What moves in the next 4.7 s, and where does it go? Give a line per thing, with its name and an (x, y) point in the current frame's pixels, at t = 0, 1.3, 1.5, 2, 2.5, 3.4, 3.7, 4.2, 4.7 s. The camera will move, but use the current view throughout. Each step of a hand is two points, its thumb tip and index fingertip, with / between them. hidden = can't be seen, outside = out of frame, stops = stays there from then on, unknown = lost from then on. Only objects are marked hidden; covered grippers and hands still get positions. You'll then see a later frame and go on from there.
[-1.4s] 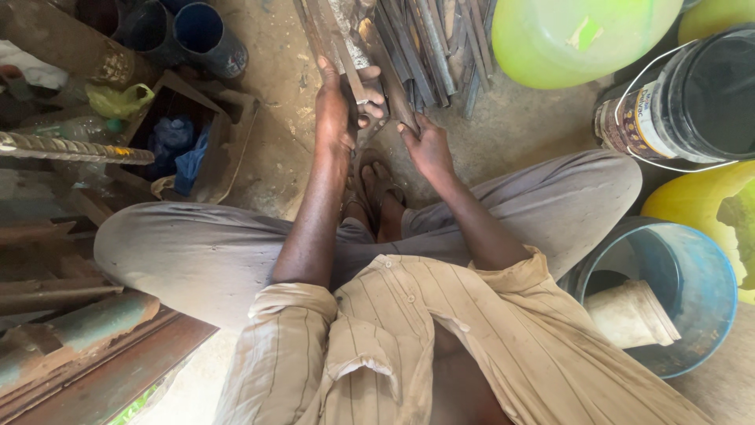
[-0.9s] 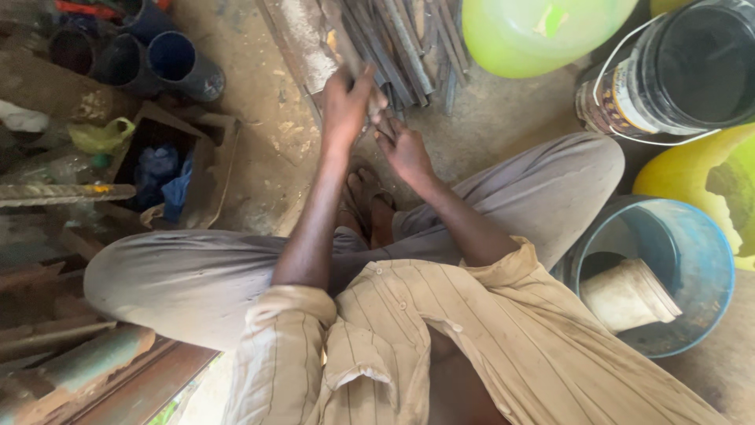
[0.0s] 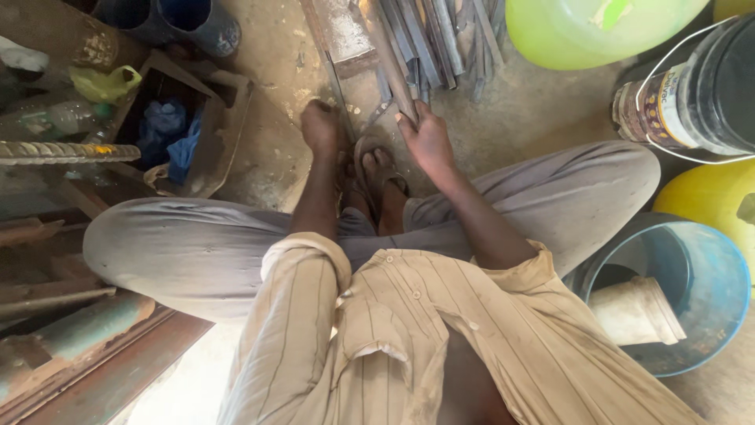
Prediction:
wooden-handled hammer: (389, 61) (389, 45) (399, 34) (372, 32) (375, 42) (397, 55) (397, 55) (396, 57) (408, 24)
flat metal strip: (334, 80) (316, 43) (356, 91) (347, 100) (344, 95) (356, 59) (354, 64) (345, 51) (338, 22)
left hand: (334, 108)/(328, 111) (322, 110)/(329, 117) (356, 148)/(364, 158) (362, 154)/(366, 163) (363, 153)/(370, 159) (364, 113)/(374, 112) (347, 101)/(361, 96) (333, 78)/(369, 70) (356, 59)/(368, 79)
right hand: (398, 115)/(408, 106) (401, 111)/(405, 112) (406, 103)/(416, 87) (390, 88)/(402, 83) (396, 102)/(407, 86) (409, 110)/(419, 103) (410, 114)/(420, 105) (407, 114)/(417, 103) (411, 102)/(427, 76)

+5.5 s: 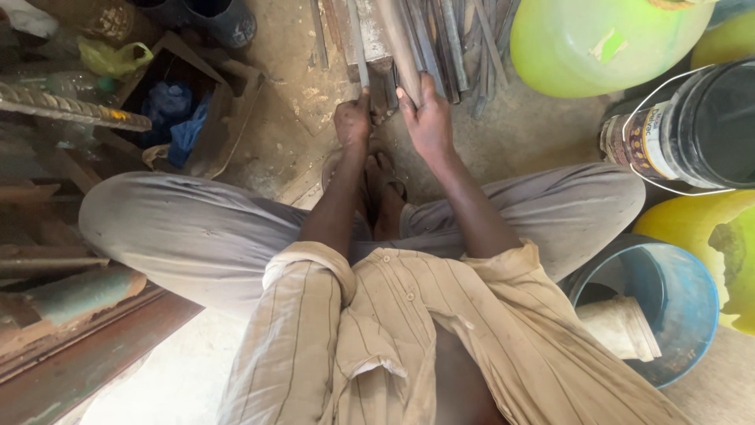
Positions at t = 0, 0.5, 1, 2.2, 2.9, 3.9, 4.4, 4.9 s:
wooden-handled hammer: (399, 41) (404, 60) (409, 70) (398, 42) (425, 29) (407, 59) stops
flat metal strip: (357, 41) (355, 42) (374, 29) (348, 23) (350, 37) (372, 32) (376, 27) (365, 30)
left hand: (367, 89)/(373, 112) (363, 85)/(367, 93) (370, 46)/(391, 62) (361, 69)/(357, 81) (356, 91)/(354, 97) (380, 74)/(397, 93) (367, 44)/(398, 70) (358, 54)/(371, 78)
right hand: (398, 91)/(413, 78) (412, 116)/(425, 117) (412, 119)/(421, 120) (410, 103)/(426, 94) (421, 75)/(432, 58) (414, 111)/(408, 121) stops

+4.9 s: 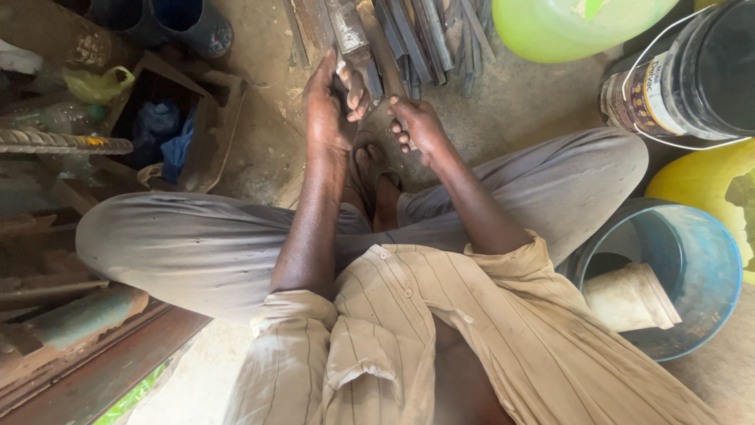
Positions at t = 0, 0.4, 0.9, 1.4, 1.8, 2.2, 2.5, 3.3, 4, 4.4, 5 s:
wooden-handled hammer: (382, 52) (379, 46) (374, 51) (372, 46) (382, 38) (364, 36) (385, 36) (394, 47) (386, 58) (381, 84) (371, 71)
flat metal strip: (332, 29) (330, 41) (333, 44) (330, 47) (334, 53) (338, 60) (327, 47) hidden hidden hidden hidden
flat metal strip: (295, 29) (295, 29) (295, 29) (295, 29) (295, 29) (295, 29) (295, 29) (295, 29) (295, 29) outside (308, 0)
left hand: (328, 55)/(344, 79) (345, 83)/(353, 106) (348, 89)/(356, 109) (352, 102)/(353, 121) (353, 108)/(352, 117) (348, 114)/(366, 135) (338, 111)/(349, 122) (356, 17)/(358, 12) (314, 79)/(309, 80) (321, 71)/(312, 69) (291, 63)/(283, 67)
right hand: (393, 101)/(389, 114) (386, 103)/(398, 85) (390, 106)/(401, 92) (388, 103)/(397, 95) (393, 98)/(403, 84) (382, 87)/(393, 75) (396, 96)/(394, 101) (393, 106)/(394, 113) (387, 120)/(393, 113) (390, 141)/(400, 134) (384, 133)/(395, 130)

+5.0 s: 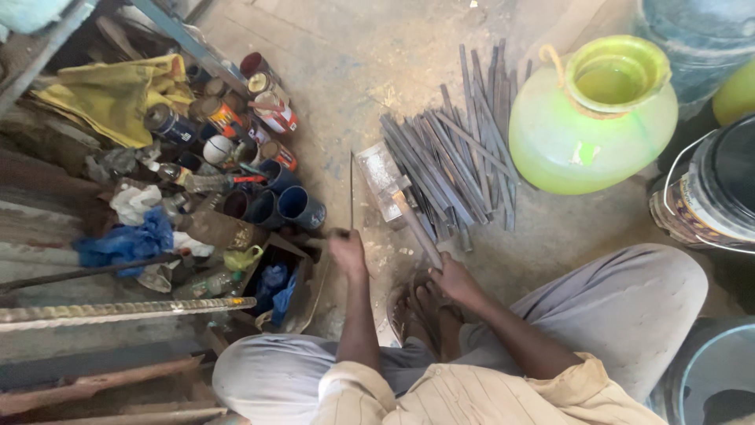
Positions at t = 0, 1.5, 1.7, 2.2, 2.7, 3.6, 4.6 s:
wooden-handled hammer: (414, 224) (424, 235) (420, 230) (398, 169) (395, 198) (422, 217) (418, 214)
flat metal strip: (352, 198) (336, 230) (349, 241) (358, 241) (361, 244) (373, 217) (359, 203)
left hand: (353, 229)/(347, 232) (373, 250)/(373, 252) (378, 251)/(376, 260) (389, 261)/(397, 265) (390, 265)/(398, 269) (391, 243)/(400, 239) (373, 216)/(385, 200)
right hand: (431, 271)/(442, 267) (436, 270)/(433, 276) (433, 275)/(438, 276) (413, 228)/(419, 204) (416, 234)/(428, 225) (443, 261)/(454, 249) (436, 258)/(446, 244)

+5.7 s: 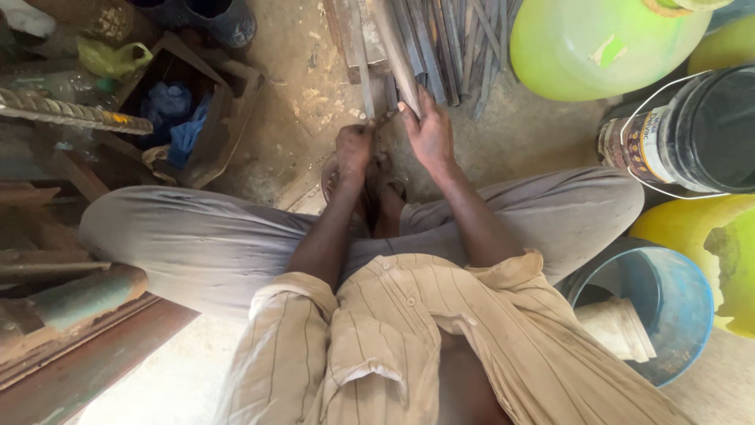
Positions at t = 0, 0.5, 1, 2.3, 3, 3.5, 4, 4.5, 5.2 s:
wooden-handled hammer: (393, 50) (405, 43) (431, 24) (386, 22) (401, 67) (403, 62) (403, 61) (407, 79) (407, 82)
flat metal strip: (362, 65) (358, 69) (353, 67) (361, 75) (313, 39) (308, 77) (341, 34) (373, 88) (381, 70)
left hand: (373, 119)/(369, 130) (375, 129)/(361, 135) (363, 131)/(359, 136) (371, 134)/(372, 150) (268, 46)/(265, 43) (302, 66)/(293, 65) (351, 99)/(353, 105) (352, 70)/(379, 87) (367, 64)/(387, 75)
right hand: (402, 104)/(417, 82) (409, 97)/(421, 80) (413, 60)/(430, 37) (399, 78)/(410, 66) (410, 123)/(421, 117) (410, 121)/(422, 117) (412, 123)/(422, 115) stops

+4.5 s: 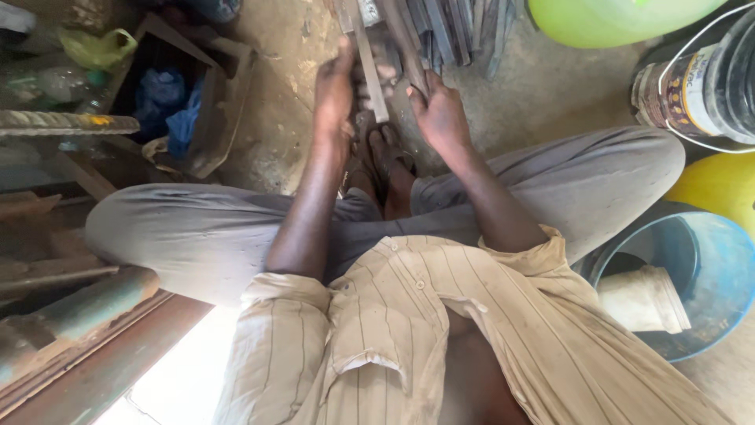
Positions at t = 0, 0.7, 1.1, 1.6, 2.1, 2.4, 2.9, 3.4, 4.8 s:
wooden-handled hammer: (403, 45) (405, 49) (404, 46) (404, 23) (400, 10) (393, 11) (420, 29) (415, 36) outside
flat metal strip: (367, 59) (369, 38) (359, 44) (363, 41) (363, 43) (366, 50) (363, 42) (358, 29) (343, 4)
left hand: (342, 41)/(373, 57) (354, 33)/(377, 43) (341, 42)/(369, 47) (375, 77)/(389, 95) (380, 93)/(392, 114) (383, 102)/(394, 122) (348, 52)/(375, 61) (329, 28)/(373, 48) (358, 91)/(359, 96)
right hand: (409, 88)/(418, 80) (412, 93)/(423, 78) (413, 93)/(421, 81) (408, 78)/(425, 45) (402, 54)/(421, 30) (402, 55)/(413, 33) (424, 85)/(425, 91) (422, 89)/(423, 94) (397, 52)/(415, 22)

